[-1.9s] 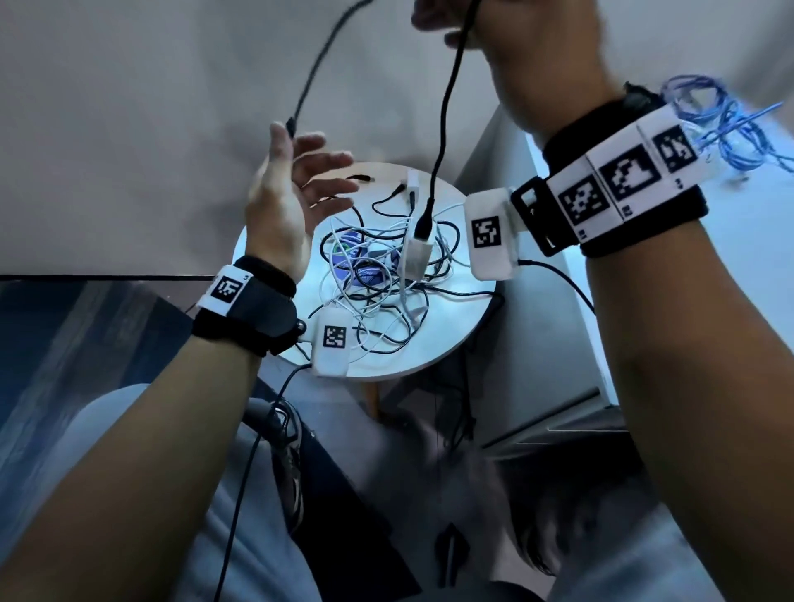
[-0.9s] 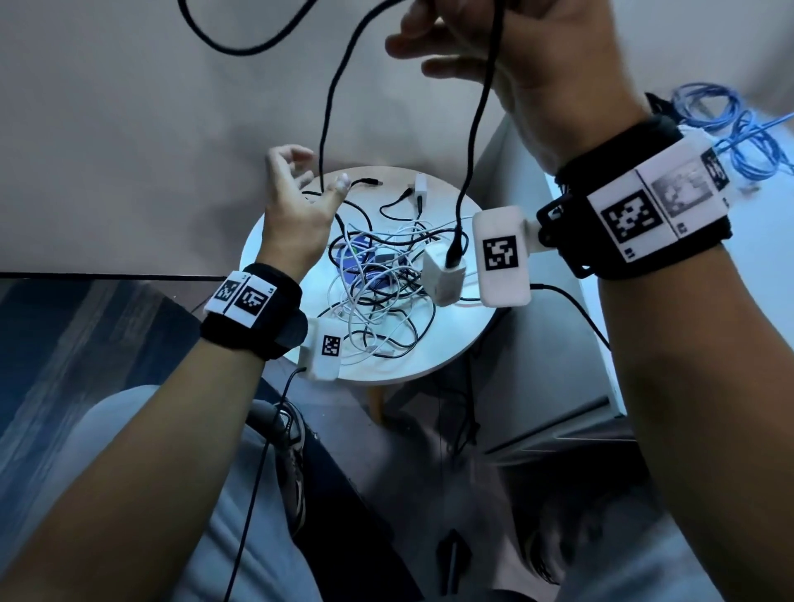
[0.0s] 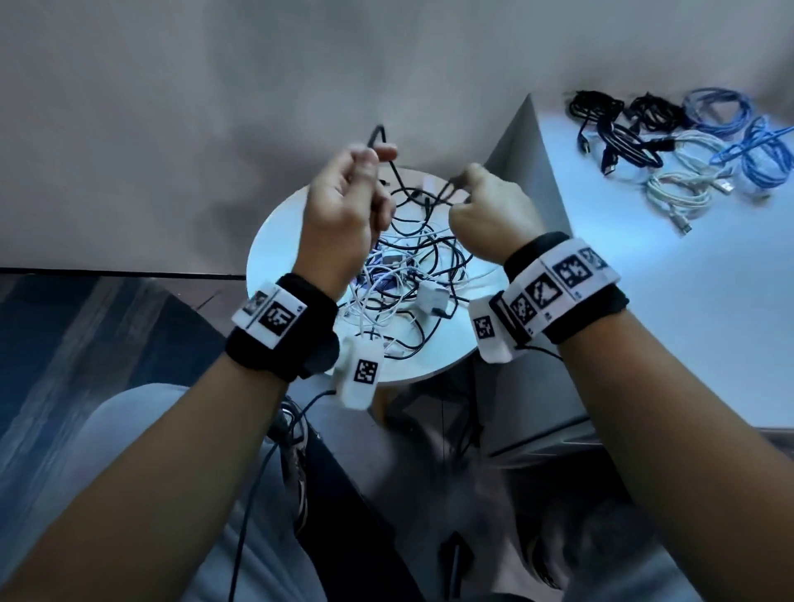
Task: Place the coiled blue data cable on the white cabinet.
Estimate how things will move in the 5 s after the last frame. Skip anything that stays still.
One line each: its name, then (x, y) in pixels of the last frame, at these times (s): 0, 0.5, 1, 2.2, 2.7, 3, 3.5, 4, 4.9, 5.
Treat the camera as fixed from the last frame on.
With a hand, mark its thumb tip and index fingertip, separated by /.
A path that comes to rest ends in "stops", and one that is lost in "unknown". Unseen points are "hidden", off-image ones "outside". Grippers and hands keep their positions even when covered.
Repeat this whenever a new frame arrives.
black USB cable with white charger: (416, 196) (457, 200) (395, 248) (424, 247) (367, 271) (410, 238) (389, 218) (385, 227) (401, 224) (399, 223)
left hand: (363, 155)/(389, 160) (422, 218)/(428, 250) (301, 148)/(359, 139) (395, 213)/(430, 227) (357, 182)/(377, 176) (408, 226)/(425, 262) (355, 171)/(411, 170) (395, 220)/(401, 211) (388, 201)/(386, 237) (380, 195)/(380, 231)
right hand: (467, 206)/(454, 193) (443, 240)/(411, 206) (408, 267)/(406, 280) (444, 218)/(424, 238) (384, 321)/(386, 334) (433, 217)/(436, 224) (432, 225)/(411, 259) (403, 286)/(407, 301) (470, 220)/(460, 213) (468, 215)/(454, 203)

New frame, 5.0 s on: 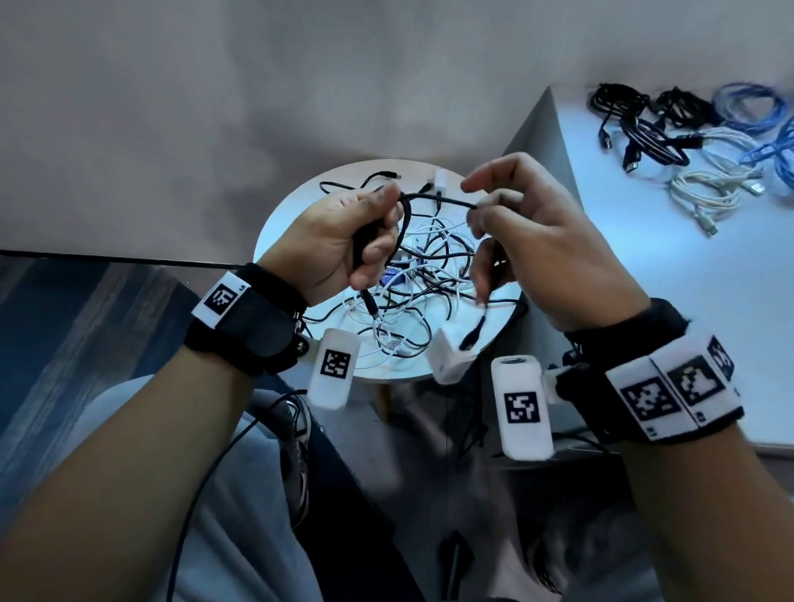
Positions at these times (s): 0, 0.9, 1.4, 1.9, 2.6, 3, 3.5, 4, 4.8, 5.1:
black USB cable with white charger: (409, 217) (425, 261) (426, 249) (435, 247) (403, 245) (407, 230) (430, 244) (420, 266) (390, 219) (396, 240)
left hand: (391, 187)/(389, 225) (414, 202)/(411, 245) (413, 196)/(412, 239) (415, 200)/(433, 226) (410, 207)/(428, 202) (376, 170)/(415, 182) (411, 208)/(417, 239) (418, 208)/(432, 267) (349, 145)/(368, 161) (409, 205)/(397, 226)
right hand: (482, 210)/(468, 198) (427, 214)/(412, 242) (427, 223)/(432, 242) (464, 192)/(461, 240) (386, 300)/(405, 322) (405, 291)/(395, 313) (459, 189)/(446, 187) (443, 221)/(442, 216) (403, 289)/(398, 292) (390, 310)/(377, 307)

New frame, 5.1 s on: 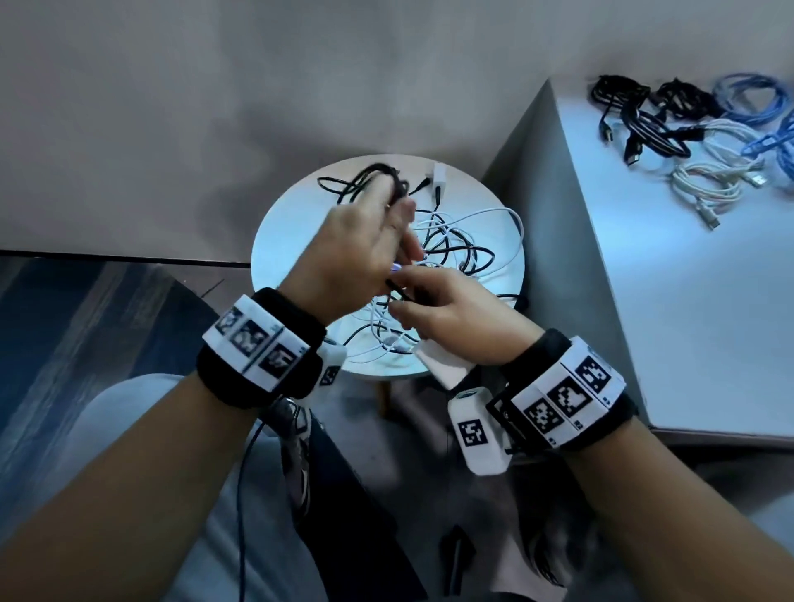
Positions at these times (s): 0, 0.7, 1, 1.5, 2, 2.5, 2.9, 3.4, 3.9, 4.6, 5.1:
black USB cable with white charger: (397, 236) (400, 280) (408, 271) (405, 260) (408, 270) (413, 264) (417, 254) (411, 261) (420, 261) (422, 250) (409, 229)
left hand: (410, 200)/(398, 221) (429, 249)/(399, 284) (423, 219)/(416, 236) (415, 209)/(405, 220) (425, 223)/(425, 215) (420, 208)/(433, 218) (419, 199)/(418, 220) (419, 198)/(413, 227) (424, 203)/(428, 223) (395, 178)/(420, 199) (381, 192)/(378, 207)
right hand: (391, 307)/(378, 304) (403, 282)/(399, 269) (429, 258)/(429, 271) (423, 259)/(419, 254) (426, 262)/(413, 273) (437, 252)/(417, 250) (446, 246)/(414, 235) (441, 235)/(436, 209) (454, 218)/(439, 215) (441, 243)/(424, 236) (522, 216)/(512, 219)

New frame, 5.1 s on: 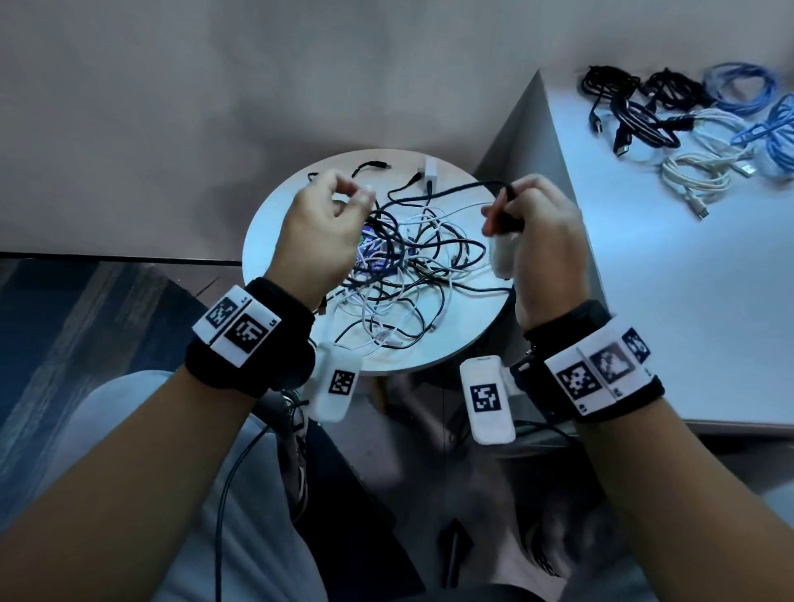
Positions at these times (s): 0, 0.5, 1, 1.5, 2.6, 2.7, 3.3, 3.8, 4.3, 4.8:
black USB cable with white charger: (397, 223) (394, 234) (404, 217) (395, 234) (405, 255) (406, 256) (401, 256) (409, 257) (421, 259) (434, 258)
left hand: (368, 187)/(366, 202) (390, 185)/(379, 207) (387, 169)/(383, 191) (383, 163)/(380, 194) (415, 198)/(402, 229) (413, 197)/(401, 231) (405, 210)/(397, 243) (408, 215)/(397, 246) (410, 216)/(391, 259) (416, 216)/(399, 233)
right hand: (510, 209)/(498, 211) (450, 207)/(456, 249) (511, 208)/(495, 238) (417, 225)/(412, 238) (414, 230)/(426, 229) (409, 246)/(416, 245) (442, 214)/(416, 228) (463, 204)/(432, 221) (479, 238)/(459, 248) (487, 167)/(467, 210)

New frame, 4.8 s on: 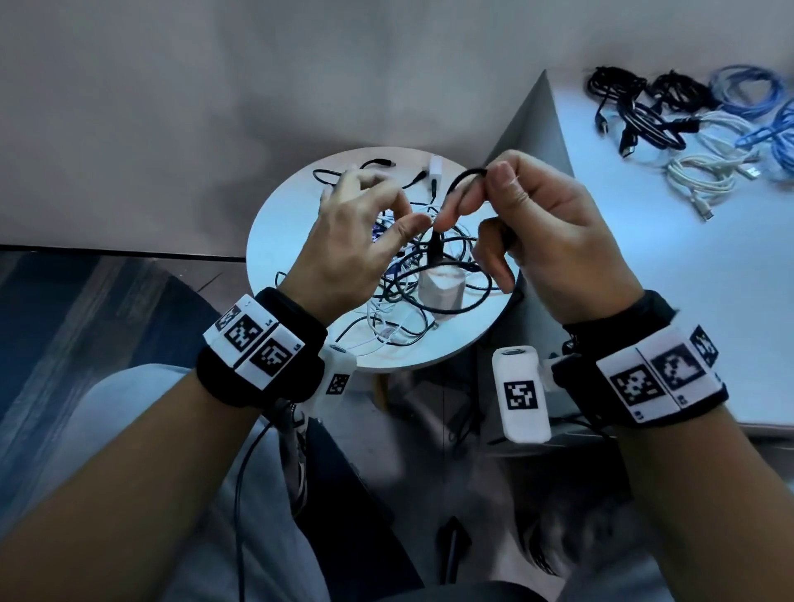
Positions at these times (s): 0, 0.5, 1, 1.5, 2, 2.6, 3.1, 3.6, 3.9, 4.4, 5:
black USB cable with white charger: (440, 254) (448, 244) (431, 231) (423, 243) (412, 268) (384, 274) (430, 254) (435, 248) (431, 249) (419, 238) (429, 234)
left hand: (423, 213)/(405, 230) (417, 195)/(437, 225) (419, 190)/(414, 215) (389, 173)/(407, 204) (416, 194)/(430, 219) (346, 147)/(355, 180) (334, 194)/(357, 187) (439, 257)/(430, 271) (426, 235)/(428, 274) (415, 231)/(408, 266) (411, 242)/(406, 277)
right hand: (496, 164)/(475, 207) (467, 208)/(463, 217) (409, 250)/(426, 245) (453, 237)/(434, 242) (422, 243)/(437, 258) (429, 276)/(404, 246) (446, 225)/(432, 245) (476, 184)/(449, 210) (443, 238)/(440, 242) (464, 230)/(453, 217) (539, 180)/(531, 180)

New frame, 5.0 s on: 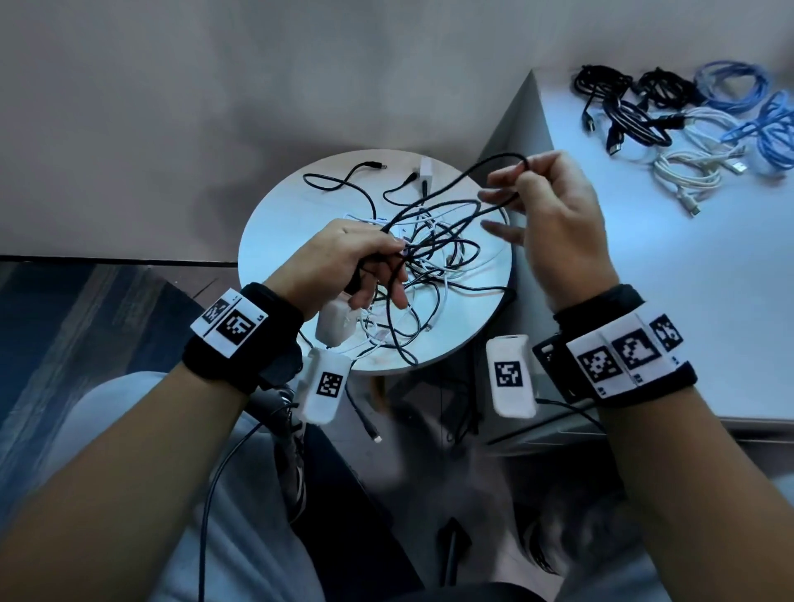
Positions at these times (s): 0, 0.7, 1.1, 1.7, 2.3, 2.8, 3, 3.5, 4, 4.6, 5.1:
black USB cable with white charger: (416, 236) (377, 249) (372, 247) (375, 250) (384, 268) (402, 275) (404, 278) (411, 278) (414, 251) (393, 256) (416, 251)
left hand: (398, 244)/(394, 280) (362, 206)/(379, 227) (332, 195)/(352, 214) (343, 189)/(362, 213) (398, 232)/(401, 253) (408, 220)/(411, 268) (414, 222)/(403, 266) (404, 232)/(414, 265) (387, 201)/(419, 216) (395, 225)/(413, 203) (410, 220)/(423, 257)
right hand: (523, 180)/(515, 180) (442, 236)/(439, 211) (460, 276)/(451, 281) (452, 269)/(430, 264) (425, 235)/(426, 199) (420, 238)/(413, 257) (421, 230)/(414, 239) (434, 234)/(435, 254) (446, 199)/(447, 230) (418, 315)/(406, 318) (459, 207)/(456, 209)

